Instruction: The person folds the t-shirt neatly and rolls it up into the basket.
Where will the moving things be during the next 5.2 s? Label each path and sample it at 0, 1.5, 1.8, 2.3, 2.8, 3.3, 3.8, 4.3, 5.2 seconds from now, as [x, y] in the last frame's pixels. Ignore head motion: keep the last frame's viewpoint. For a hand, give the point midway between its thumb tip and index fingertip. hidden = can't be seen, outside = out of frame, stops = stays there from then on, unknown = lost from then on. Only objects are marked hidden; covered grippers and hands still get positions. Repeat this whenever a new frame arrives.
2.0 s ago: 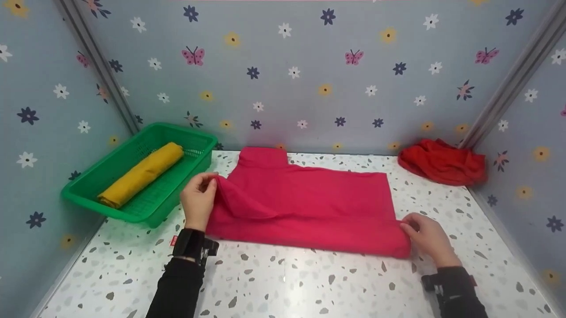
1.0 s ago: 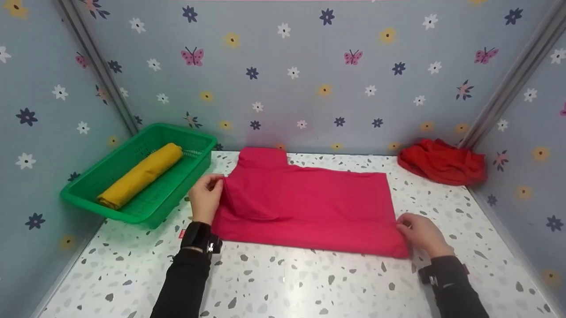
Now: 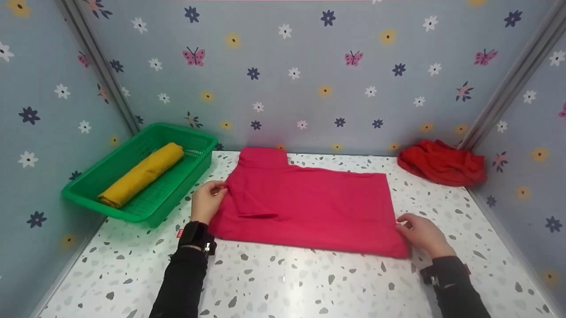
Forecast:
pink t-shirt: [309, 208] [307, 209] [307, 209] [305, 212] [304, 216] [303, 221] [304, 225] [303, 231] [303, 234]
left hand: [220, 183] [205, 221] [203, 225] [201, 235] [199, 242] [197, 249] [196, 255] [192, 264] [190, 268]
right hand: [390, 222] [389, 250] [388, 251] [391, 253] [393, 257] [395, 261] [397, 268] [400, 277] [400, 281]

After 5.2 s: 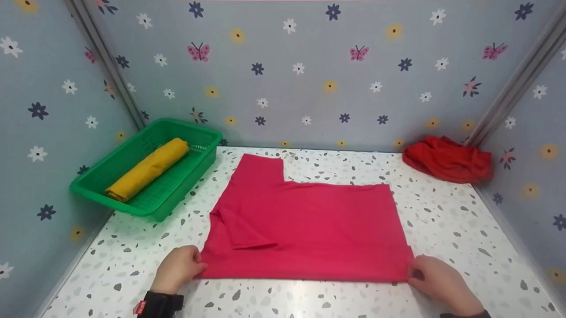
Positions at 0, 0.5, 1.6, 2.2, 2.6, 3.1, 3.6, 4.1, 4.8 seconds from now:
left hand: [195, 261] [195, 255] [232, 240] [240, 216] [254, 204] [245, 216] [242, 226] [241, 228] [235, 235]

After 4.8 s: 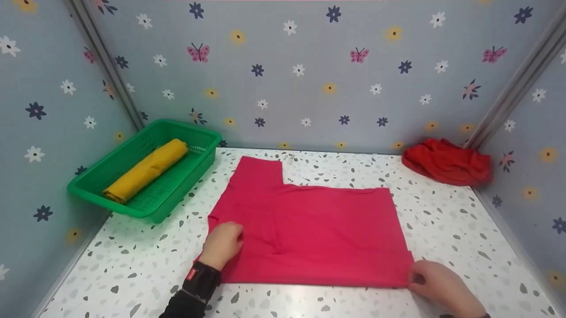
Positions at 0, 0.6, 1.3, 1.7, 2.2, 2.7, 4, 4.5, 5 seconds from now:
left hand: [233, 237] [212, 252] [210, 260] stops
right hand: [403, 282] [403, 281] [408, 288] [404, 281] [391, 223] [386, 200] stops

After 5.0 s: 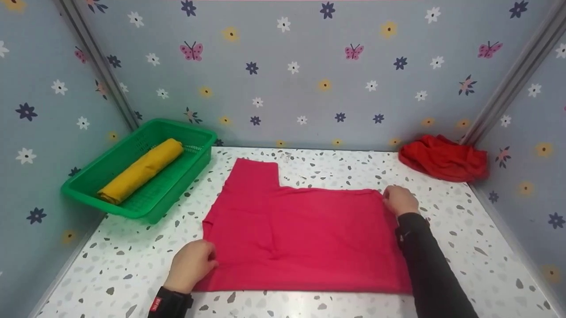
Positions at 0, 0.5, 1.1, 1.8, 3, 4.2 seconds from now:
left hand: [208, 259] [217, 227] [221, 190] [218, 191] [219, 198] [251, 234]
right hand: [379, 195] [378, 195] [380, 199] [385, 202] [386, 206] [383, 208]

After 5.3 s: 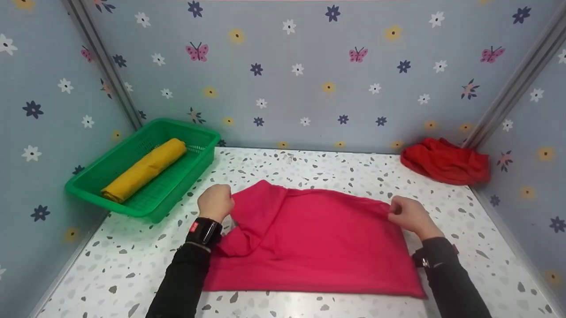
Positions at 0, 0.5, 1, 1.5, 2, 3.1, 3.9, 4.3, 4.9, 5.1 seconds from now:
left hand: [221, 197] [215, 195] [216, 195] [218, 195] [218, 197] [215, 183] [223, 151] [226, 152] [225, 156] [223, 161]
right hand: [386, 209] [386, 210] [385, 211] [383, 210] [386, 208] [388, 193] [387, 183] stops

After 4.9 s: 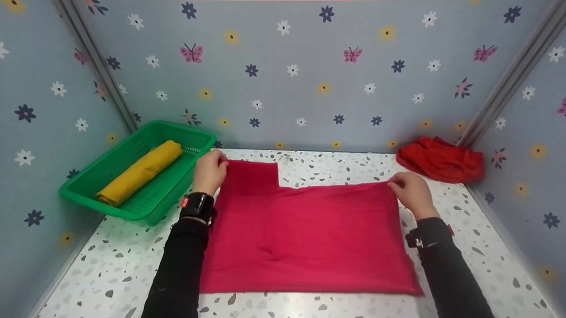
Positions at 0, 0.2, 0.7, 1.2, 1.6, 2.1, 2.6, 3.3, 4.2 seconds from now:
pink t-shirt: [304, 237] [304, 237] [304, 239] [305, 243] [305, 247] [305, 250] stops
left hand: [221, 158] [219, 162] [211, 175] [207, 190] [203, 205] [198, 228] [196, 243] [199, 265] [204, 274]
right hand: [383, 179] [384, 182] [385, 191] [387, 201] [389, 210] [392, 217] [394, 217] [394, 229] [394, 236]

